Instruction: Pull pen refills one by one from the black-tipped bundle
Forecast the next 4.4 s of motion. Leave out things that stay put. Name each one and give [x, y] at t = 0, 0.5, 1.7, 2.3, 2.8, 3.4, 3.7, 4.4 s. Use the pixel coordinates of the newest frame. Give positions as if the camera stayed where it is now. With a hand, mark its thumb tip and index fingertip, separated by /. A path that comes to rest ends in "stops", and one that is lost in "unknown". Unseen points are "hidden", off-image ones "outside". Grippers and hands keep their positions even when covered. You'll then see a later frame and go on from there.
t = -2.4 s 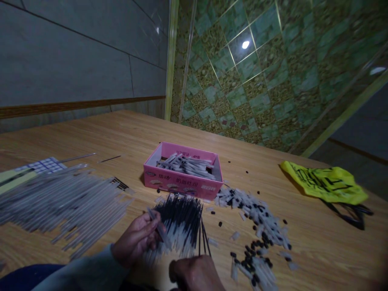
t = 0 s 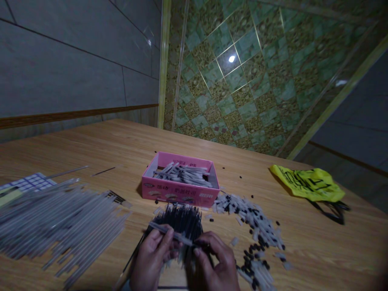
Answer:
translucent pen barrel: [172, 234] [172, 234] [171, 236] [172, 237] [173, 238] [174, 242] [179, 238] [185, 242]
small translucent pen cap: [209, 217] [209, 217] [209, 217] [209, 217] [209, 217] [210, 220] [211, 222] [212, 231]
left hand: [176, 230]/[172, 230] [176, 231]/[172, 231] [178, 234]/[174, 232] [177, 234]/[174, 233] [176, 235]/[174, 235] [178, 233]/[184, 229] [182, 238]/[184, 232] [182, 241]/[186, 236]
right hand: [198, 248]/[195, 251] [199, 248]/[196, 252] [201, 244]/[200, 255] [199, 248]/[200, 264] [196, 253]/[196, 263] [214, 228]/[206, 216] [214, 225]/[210, 223] [216, 228]/[211, 228]

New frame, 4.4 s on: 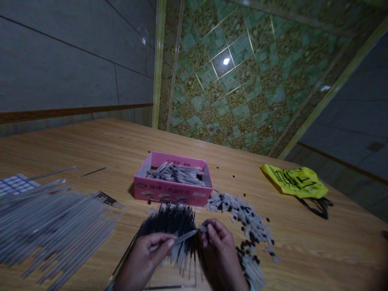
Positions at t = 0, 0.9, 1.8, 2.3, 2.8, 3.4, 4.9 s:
translucent pen barrel: [177, 241] [176, 251] [176, 252] [199, 184] hidden hidden hidden
small translucent pen cap: [204, 229] [196, 243] [195, 245] hidden hidden hidden hidden
left hand: [175, 240]/[178, 235] [176, 252]/[183, 251] [180, 250]/[182, 254] unknown
right hand: [208, 226]/[204, 226] [197, 238]/[198, 243] [198, 237]/[197, 246] [219, 187]/[217, 186] [204, 202]/[202, 192] [202, 229]/[198, 226] [198, 286]/[201, 285]

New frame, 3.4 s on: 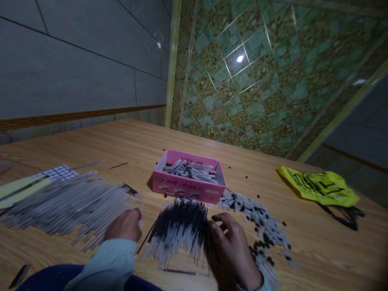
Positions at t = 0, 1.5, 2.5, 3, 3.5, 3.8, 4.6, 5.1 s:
translucent pen barrel: hidden [168, 224] [172, 228] [190, 235] [173, 216] [173, 215] [174, 217] [178, 222]
black-tipped pen refill: hidden [197, 247] [192, 263] hidden hidden hidden hidden hidden
left hand: [132, 225]/[140, 221] [160, 212]/[162, 202] [165, 211]/[165, 204] [186, 227]/[185, 224] [170, 218]/[172, 213] [170, 218]/[172, 214] [172, 220]/[173, 215] [182, 221]/[180, 222]
right hand: [216, 224]/[212, 221] [213, 273]/[216, 272] [210, 283]/[206, 272] [208, 238]/[211, 243] [226, 233]/[224, 233] [225, 242]/[217, 239] [235, 237]/[230, 238] [205, 241]/[207, 236]

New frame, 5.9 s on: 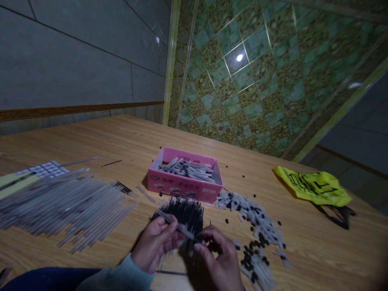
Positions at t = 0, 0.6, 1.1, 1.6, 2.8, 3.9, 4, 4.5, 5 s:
translucent pen barrel: [176, 225] [176, 225] [175, 226] [174, 225] [172, 224] [189, 240] [189, 240] [190, 242] [189, 239]
left hand: [181, 221]/[175, 222] [182, 224]/[175, 222] [182, 223]/[175, 222] [181, 223]/[174, 221] [178, 220]/[177, 219] [187, 244]/[193, 238] [188, 245]/[194, 240] [190, 240]/[190, 255] unknown
right hand: [198, 245]/[198, 246] [199, 240]/[199, 246] [198, 241]/[197, 246] [197, 243]/[197, 250] [232, 236]/[229, 238] [211, 231]/[208, 230] [210, 233]/[207, 233] [208, 234]/[203, 238] [206, 230]/[207, 246]

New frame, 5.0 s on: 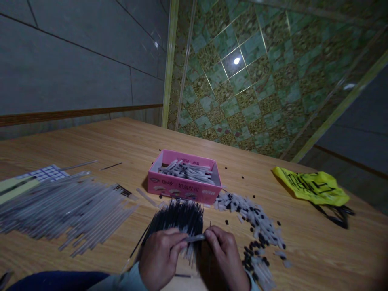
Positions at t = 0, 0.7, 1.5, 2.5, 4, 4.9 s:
translucent pen barrel: [189, 239] [195, 218] [205, 173] hidden hidden hidden
translucent pen barrel: hidden hidden hidden [161, 218] [170, 221] [170, 220]
black-tipped pen refill: [210, 246] [210, 246] [210, 246] [207, 227] hidden hidden
right hand: [206, 231]/[206, 246] [218, 222]/[216, 229] [215, 177]/[216, 174] [207, 242]/[211, 252] [213, 229]/[213, 232] [216, 234]/[214, 235]

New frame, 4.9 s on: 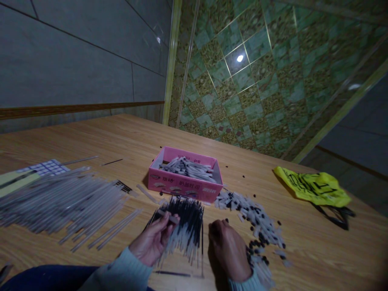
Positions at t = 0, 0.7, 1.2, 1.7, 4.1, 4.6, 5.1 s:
translucent pen barrel: [170, 217] [172, 221] [173, 223] [172, 225] [174, 226] [177, 224] [191, 239]
left hand: [168, 218]/[170, 215] [178, 219]/[173, 219] [181, 221]/[173, 221] [183, 224]/[174, 225] [183, 225]/[176, 223] [180, 221]/[186, 219] [190, 243]/[193, 241]
right hand: [216, 233]/[214, 233] [196, 239]/[195, 233] [192, 241]/[194, 239] [194, 237]/[194, 239] unknown

